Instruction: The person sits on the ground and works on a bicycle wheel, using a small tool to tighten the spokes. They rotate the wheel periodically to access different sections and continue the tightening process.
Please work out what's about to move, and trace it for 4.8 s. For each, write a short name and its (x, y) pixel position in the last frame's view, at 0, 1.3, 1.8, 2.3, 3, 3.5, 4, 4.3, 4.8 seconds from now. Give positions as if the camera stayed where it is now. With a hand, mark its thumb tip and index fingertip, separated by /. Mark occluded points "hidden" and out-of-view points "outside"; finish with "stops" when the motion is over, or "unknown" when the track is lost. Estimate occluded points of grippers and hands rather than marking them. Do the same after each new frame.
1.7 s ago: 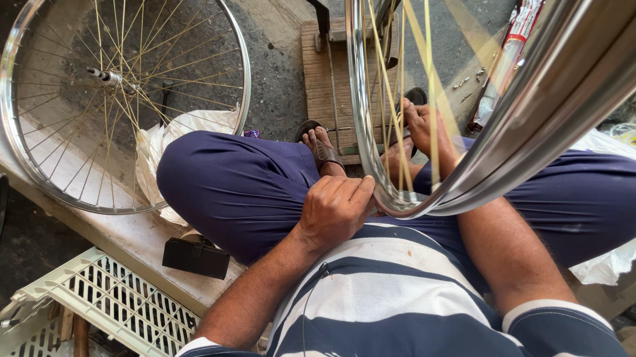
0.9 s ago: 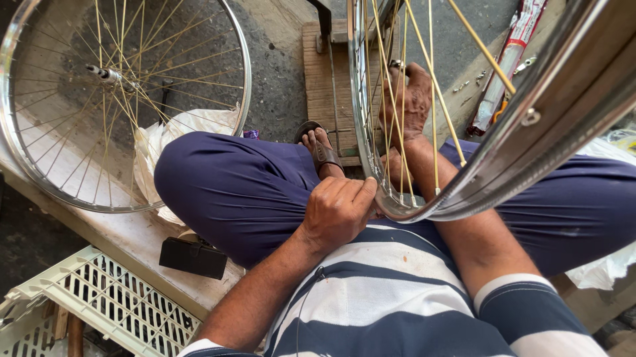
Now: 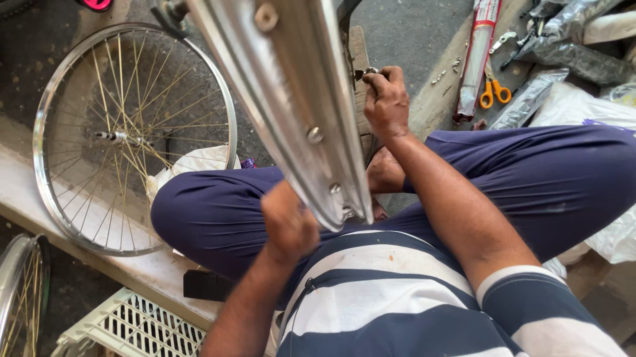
chrome bicycle wheel with gold spokes: (293, 94) (422, 92) (400, 99) (386, 100) (405, 104) (406, 108) (394, 109) (420, 68) (437, 63)
small metal spoke wrench: (370, 72) hidden hidden hidden (392, 102) (393, 99) (389, 100) (302, 87) (335, 110)
left hand: (313, 195)/(322, 181) (346, 105)/(340, 82) (322, 106)/(313, 88) (363, 223)/(349, 215) (353, 210)/(343, 201) (355, 219)/(340, 205) (355, 227)/(343, 210) (302, 82)/(305, 78) (343, 89)/(338, 70)
right hand: (369, 83)/(366, 76) (359, 83)/(367, 73) (377, 84)/(377, 80) (384, 98)/(386, 88) (390, 100)/(391, 92) (389, 99)/(388, 93) (382, 102)/(382, 94) (371, 117)/(364, 104) (368, 120)/(366, 106)

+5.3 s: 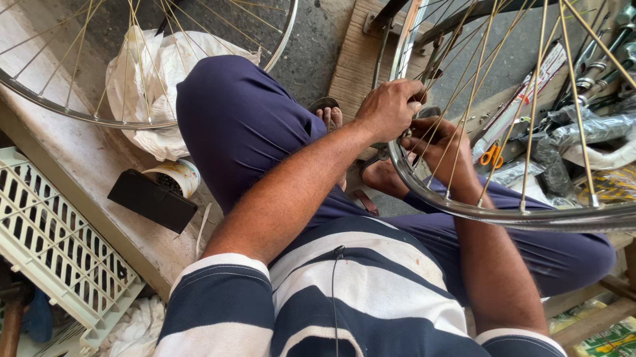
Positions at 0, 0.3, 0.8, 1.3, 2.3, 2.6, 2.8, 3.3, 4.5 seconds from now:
chrome bicycle wheel with gold spokes: (512, 109) (512, 107) (517, 104) (516, 109) (527, 104) (529, 106) (523, 103) (537, 109) (534, 122)
small metal spoke wrench: (410, 127) (409, 139) (410, 134) (410, 139) (428, 154) (446, 175) (424, 151) (454, 178) (419, 184)
left hand: (418, 105)/(420, 104) (416, 138)/(410, 122) (426, 112)/(414, 115) (428, 119)/(416, 118) (435, 158)/(419, 134) (449, 177)/(461, 169) (438, 159)/(423, 131) (450, 174)/(468, 177) (423, 194)/(421, 179)
right hand: (406, 141)/(411, 125) (414, 152)/(421, 132) (420, 136)/(420, 124) (414, 144)/(416, 130) (417, 186)/(424, 185) (439, 200)/(444, 198) (416, 179)/(427, 184) (448, 198)/(457, 198) (426, 200)/(433, 200)

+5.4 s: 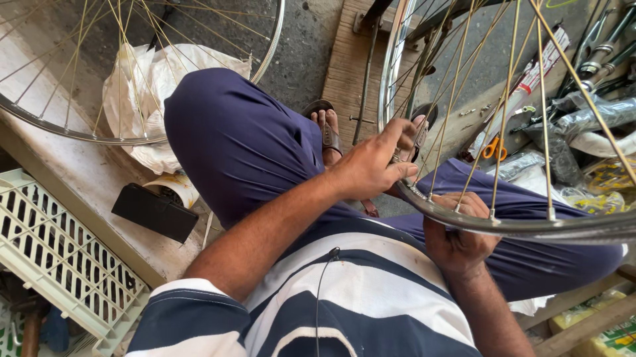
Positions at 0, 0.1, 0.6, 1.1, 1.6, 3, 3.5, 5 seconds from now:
chrome bicycle wheel with gold spokes: (502, 114) (502, 116) (502, 111) (485, 104) (502, 101) (514, 13) (510, 11) (469, 141)
small metal spoke wrench: (402, 164) (404, 162) (409, 152) (414, 155) (419, 142) hidden hidden (416, 140)
left hand: (415, 169)/(411, 132) (415, 170)/(410, 131) (415, 166)/(412, 127) (422, 167)/(424, 122) (425, 153)/(417, 130) (567, 227)/(560, 194) (557, 222)/(554, 196) (378, 200)/(381, 181)
right hand: (435, 197)/(434, 203) (437, 196)/(437, 201) (432, 196)/(436, 197) (436, 197)/(439, 195) (424, 194)/(426, 190) (393, 138)/(367, 137) (388, 140)/(366, 139) (425, 136)/(424, 129)

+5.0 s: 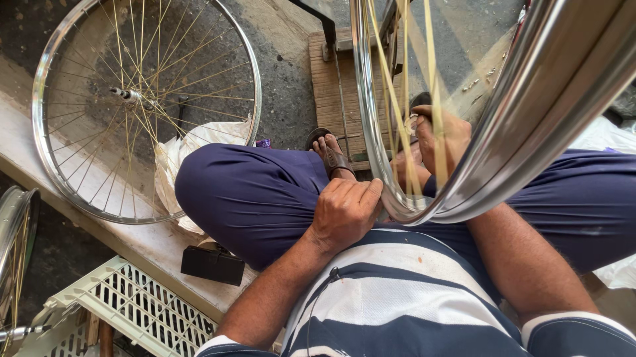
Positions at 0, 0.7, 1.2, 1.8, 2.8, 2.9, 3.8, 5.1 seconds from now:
left hand: (383, 198)/(378, 180) (397, 213)/(389, 205) (333, 131)/(334, 125) (330, 134)/(331, 134) (333, 149)/(332, 140) (329, 140)/(331, 137) (334, 146)/(333, 131) (366, 132)/(360, 130)
right hand: (420, 117)/(419, 109) (409, 126)/(414, 111) (401, 143)/(417, 114) (418, 107)/(419, 103) (418, 118)/(417, 109) (418, 118)/(415, 111) (416, 116)/(414, 109) (412, 114)/(410, 110)

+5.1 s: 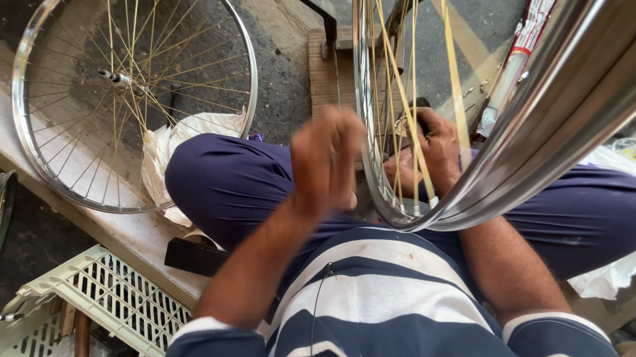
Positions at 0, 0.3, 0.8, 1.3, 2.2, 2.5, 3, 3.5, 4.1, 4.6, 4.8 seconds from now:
chrome bicycle wheel with gold spokes: (467, 109) (467, 104) (470, 105) (471, 107) (501, 63) (496, 65) (504, 62) (504, 54) (499, 51) (502, 64) (503, 71)
small metal spoke wrench: (402, 126) (401, 122) (403, 118) (404, 120) (390, 126) (392, 113) (397, 129) (409, 129) (403, 137) (399, 152) (407, 151)
left hand: (369, 131)/(362, 129) (382, 198)/(373, 190) (372, 188)/(368, 176) (402, 226)/(386, 210) (396, 107)/(390, 93) (399, 104)/(394, 104) (402, 117)/(404, 106) (403, 125)/(396, 111) (423, 146)/(398, 126) (387, 149)/(395, 147) (399, 160)/(399, 157)
right hand: (410, 117)/(407, 113) (408, 117)/(409, 110) (408, 112)/(406, 107) (411, 112)/(411, 109) (393, 125)/(389, 114) (395, 136)/(393, 125) (393, 143)/(397, 126) (402, 166)/(397, 158) (412, 161)/(419, 132) (409, 158)/(410, 145) (414, 165)/(412, 154)

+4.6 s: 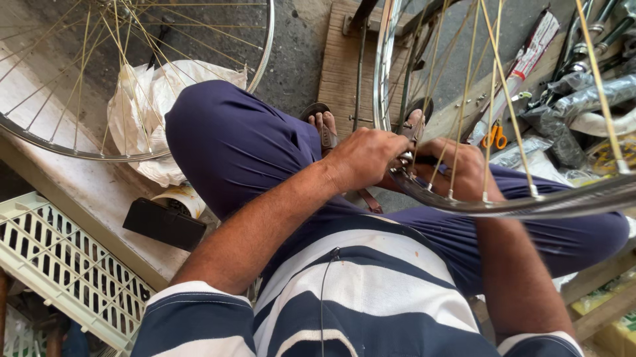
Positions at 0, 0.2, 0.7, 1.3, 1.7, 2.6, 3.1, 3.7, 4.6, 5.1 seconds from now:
chrome bicycle wheel with gold spokes: (502, 104) (501, 110) (501, 110) (500, 106) (500, 102) (504, 103) (496, 108) (498, 114) (501, 104) (515, 86)
small metal spoke wrench: (404, 159) (412, 159) (406, 126) (400, 142) (412, 162) (408, 154) (408, 119) (410, 136) (411, 144) (408, 141)
left hand: (394, 154)/(401, 153) (402, 166)/(403, 164) (411, 111)/(410, 109) (415, 130)/(414, 122) (416, 136)/(412, 114) (416, 138)/(406, 140) (413, 115)/(410, 112) (414, 120)/(413, 113) (409, 135)/(404, 117) (420, 153)/(402, 132)
right hand: (412, 167)/(416, 155) (416, 175)/(418, 164) (413, 141)/(410, 126) (408, 147)/(410, 134) (399, 171)/(407, 163) (410, 165)/(420, 145) (425, 179)/(423, 169) (410, 146)/(410, 130) (403, 174)/(410, 161) (423, 180)/(419, 164)

